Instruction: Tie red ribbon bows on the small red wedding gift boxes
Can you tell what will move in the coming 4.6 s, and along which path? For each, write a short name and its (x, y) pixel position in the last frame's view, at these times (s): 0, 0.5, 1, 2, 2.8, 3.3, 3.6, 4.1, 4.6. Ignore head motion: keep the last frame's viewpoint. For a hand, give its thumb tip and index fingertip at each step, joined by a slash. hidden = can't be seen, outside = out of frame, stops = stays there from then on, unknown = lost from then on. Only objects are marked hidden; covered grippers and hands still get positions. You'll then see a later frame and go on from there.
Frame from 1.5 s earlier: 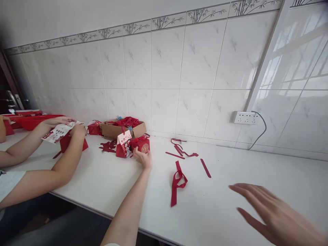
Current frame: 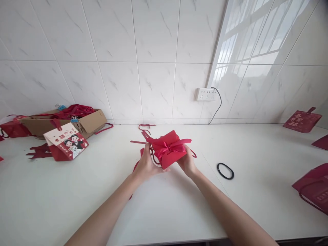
small red gift box with gold emblem and bow: (169, 150) (172, 147) (173, 179) (164, 155) (161, 154) (161, 152) (164, 151) (165, 150) (167, 150)
left hand: (167, 168)/(154, 143) (165, 161)/(162, 150) (165, 157)/(173, 159) (158, 155)/(157, 144) (157, 150)/(152, 148) (157, 149)/(152, 152) (159, 150)/(154, 154) stops
right hand: (182, 142)/(172, 147) (180, 147)/(176, 149) (179, 167)/(175, 171) (173, 149)/(176, 153) (168, 151)/(175, 154) (171, 148)/(176, 155) (175, 145)/(178, 151) stops

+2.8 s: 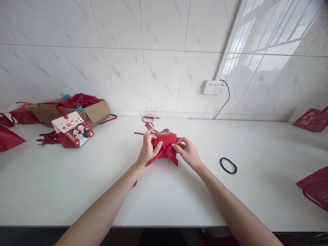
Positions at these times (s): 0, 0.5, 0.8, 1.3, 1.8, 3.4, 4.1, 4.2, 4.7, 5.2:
small red gift box with gold emblem and bow: (165, 146) (165, 144) (168, 143) (168, 142) (170, 142) (171, 141) (168, 142) (169, 142) (166, 141) (165, 140)
left hand: (161, 141)/(156, 139) (160, 140)/(156, 144) (163, 141)/(158, 145) (162, 140)/(157, 145) (162, 141)/(159, 146) (164, 143)/(159, 143) (169, 154)/(159, 129) (168, 155)/(160, 130) (167, 145)/(157, 130) (166, 144)/(157, 131)
right hand: (172, 143)/(178, 147) (175, 140)/(180, 147) (179, 137)/(182, 143) (180, 137)/(182, 142) (180, 135)/(182, 142) (169, 148)/(177, 138) (171, 146)/(176, 138) (172, 147)/(176, 138) (172, 145)/(175, 137) (172, 146)/(179, 136)

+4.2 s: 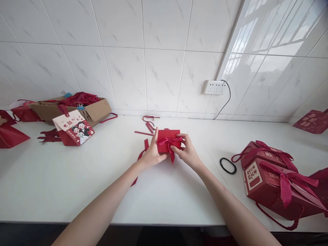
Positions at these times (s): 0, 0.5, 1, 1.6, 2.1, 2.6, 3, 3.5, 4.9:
left hand: (168, 154)/(160, 130) (167, 144)/(157, 130) (166, 144)/(156, 130) (167, 141)/(156, 129) (166, 143)/(156, 130) (167, 143)/(156, 130) (168, 145)/(156, 132) (170, 149)/(159, 133) (162, 139)/(158, 145)
right hand: (171, 147)/(176, 138) (172, 145)/(174, 137) (172, 146)/(179, 136) (172, 148)/(172, 148) (176, 152)/(171, 156) (172, 147)/(178, 149) (173, 144)/(180, 146) (180, 137)/(181, 143) (179, 138)/(182, 143)

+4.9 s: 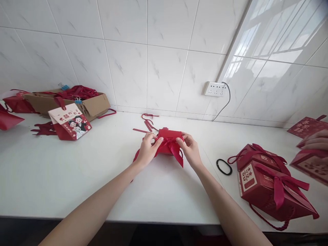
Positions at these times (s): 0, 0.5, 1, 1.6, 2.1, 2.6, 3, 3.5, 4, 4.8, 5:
small red gift box with gold emblem and bow: (169, 142) (169, 141) (169, 141) (168, 143) (165, 147) (166, 144) (173, 137) (184, 135) (170, 138) (166, 140) (167, 141)
left hand: (161, 137)/(157, 143) (160, 137)/(157, 144) (159, 137)/(157, 144) (160, 135)/(157, 143) (157, 132)/(154, 140) (163, 141)/(160, 129) (166, 144)/(160, 125) (165, 145)/(161, 128) (150, 132)/(157, 128) (166, 142)/(158, 127) (167, 144)/(157, 126)
right hand: (178, 137)/(181, 142) (180, 136)/(182, 143) (180, 136)/(182, 143) (180, 135)/(183, 144) (167, 152)/(176, 131) (169, 149)/(178, 130) (182, 135)/(176, 131) (190, 133)/(173, 133) (185, 134)/(172, 136) (171, 152)/(175, 131) (173, 150)/(173, 132)

